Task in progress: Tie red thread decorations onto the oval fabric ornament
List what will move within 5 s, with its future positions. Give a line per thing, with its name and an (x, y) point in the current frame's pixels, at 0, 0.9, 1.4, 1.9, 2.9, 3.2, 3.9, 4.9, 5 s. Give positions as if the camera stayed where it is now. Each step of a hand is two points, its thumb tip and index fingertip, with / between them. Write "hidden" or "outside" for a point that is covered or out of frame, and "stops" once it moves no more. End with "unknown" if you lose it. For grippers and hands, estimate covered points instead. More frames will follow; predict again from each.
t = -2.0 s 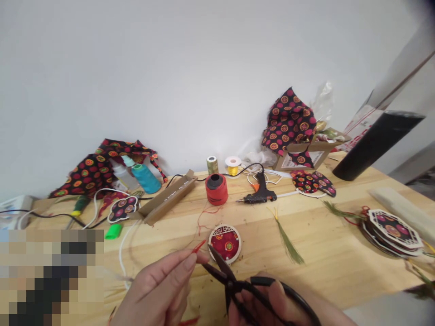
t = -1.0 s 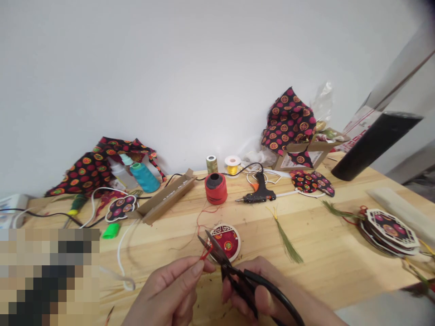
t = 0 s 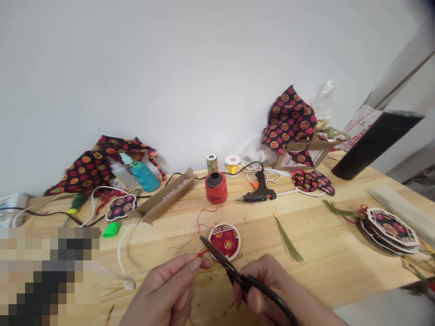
black scissors: (238, 278) (330, 245) (327, 232) (331, 232) stops
bundle of red threads: hidden (189, 241) (191, 242) (190, 244) (194, 223) (197, 214) (204, 213) (215, 220) (215, 220)
right hand: (242, 305)/(238, 313) (321, 247)/(331, 251) (331, 232)/(336, 239) (251, 229)/(242, 229) (201, 228)/(209, 229) (209, 199)/(210, 207) (206, 216)/(212, 214) (216, 224)/(221, 225) (216, 224)/(222, 225)

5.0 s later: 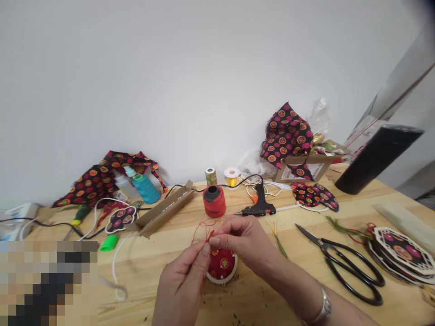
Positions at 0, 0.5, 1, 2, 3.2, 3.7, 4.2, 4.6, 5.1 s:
bundle of red threads: (209, 238) (209, 240) (211, 242) (214, 248) (200, 244) (184, 241) (180, 257) (193, 246) (191, 255)
left hand: (215, 248)/(219, 248) (214, 249)/(220, 246) (218, 251)/(222, 264) (216, 247)/(216, 261) (200, 240)/(203, 226) (180, 239)/(184, 223) (170, 249)/(173, 251) (200, 252)/(203, 242) (212, 251)/(202, 269)
right hand: (209, 243)/(215, 244) (209, 250)/(205, 240) (211, 249)/(211, 244) (213, 232)/(220, 238) (206, 248)/(197, 260) (210, 238)/(215, 252) (214, 229)/(220, 240) (213, 232)/(221, 246) (215, 251)/(213, 262)

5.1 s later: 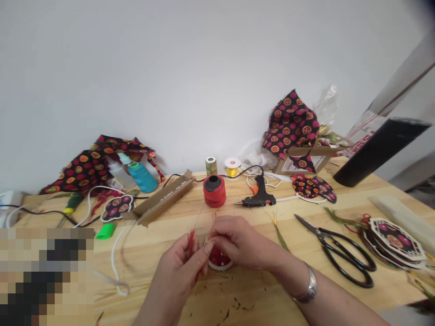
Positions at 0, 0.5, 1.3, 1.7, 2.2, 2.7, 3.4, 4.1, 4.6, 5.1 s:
black scissors: (332, 242) (332, 242) (332, 244) (313, 260) (258, 306) (233, 295) (233, 312) (331, 244) stops
bundle of red threads: (192, 243) (192, 251) (180, 265) (177, 268) (180, 268) (179, 274) (172, 271) (176, 273) (173, 274) (169, 277)
left hand: (213, 239)/(204, 256) (212, 247)/(212, 250) (204, 253)/(204, 256) (202, 258)/(201, 264) (201, 258)/(202, 267) (202, 265)/(202, 279) (196, 260)/(197, 266) (200, 261)/(201, 267) (198, 265)/(199, 270) (192, 266)/(195, 276)
right hand: (216, 239)/(215, 249) (214, 234)/(216, 242) (347, 259)/(342, 255) unknown

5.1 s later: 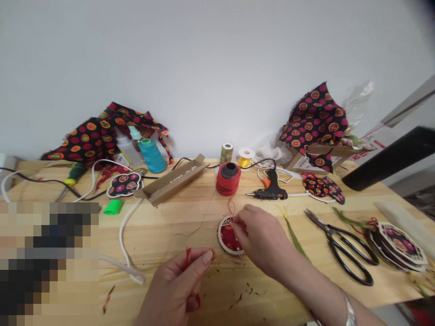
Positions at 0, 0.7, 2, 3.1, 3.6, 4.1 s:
bundle of red threads: (189, 257) (184, 255) hidden (217, 254) (228, 267) (220, 260)
right hand: (239, 220)/(238, 229) (230, 253)/(238, 209) (199, 14)/(208, 26) (237, 249)/(238, 245) (240, 245)/(240, 252) (248, 237)/(241, 245)

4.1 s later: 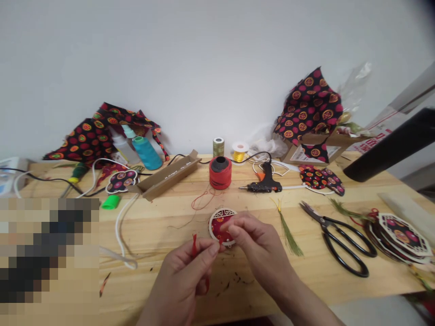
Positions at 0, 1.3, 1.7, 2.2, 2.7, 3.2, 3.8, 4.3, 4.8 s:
bundle of red threads: (200, 249) (228, 246) (245, 253) (224, 252) (223, 286) (200, 276) (211, 258) (215, 253) (212, 254)
left hand: (221, 242)/(220, 259) (198, 242)/(209, 251) (201, 238)/(212, 227) (227, 246)/(236, 264) (230, 246)/(234, 272) (215, 229)/(218, 225) (208, 221)/(215, 213) stops
right hand: (229, 228)/(223, 235) (260, 208)/(263, 215) (252, 241)/(257, 249) (225, 243)/(230, 247) (222, 241)/(227, 243) (227, 223)/(221, 230) (210, 238)/(204, 234) (214, 233)/(209, 239) (211, 233)/(210, 241)

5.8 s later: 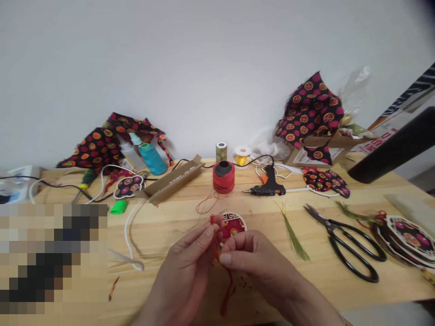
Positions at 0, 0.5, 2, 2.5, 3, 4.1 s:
bundle of red threads: (222, 261) (223, 262) (233, 267) (234, 253) (231, 268) (229, 261)
left hand: (217, 227)/(221, 220) (211, 220)/(214, 216) (234, 244)/(238, 249) (238, 250)/(244, 275) (226, 242)/(232, 256) (227, 242)/(231, 258)
right hand: (219, 262)/(225, 264) outside/(256, 321) (247, 241)/(237, 250) (233, 240)/(230, 248) (234, 242)/(228, 241) (241, 253)/(229, 262)

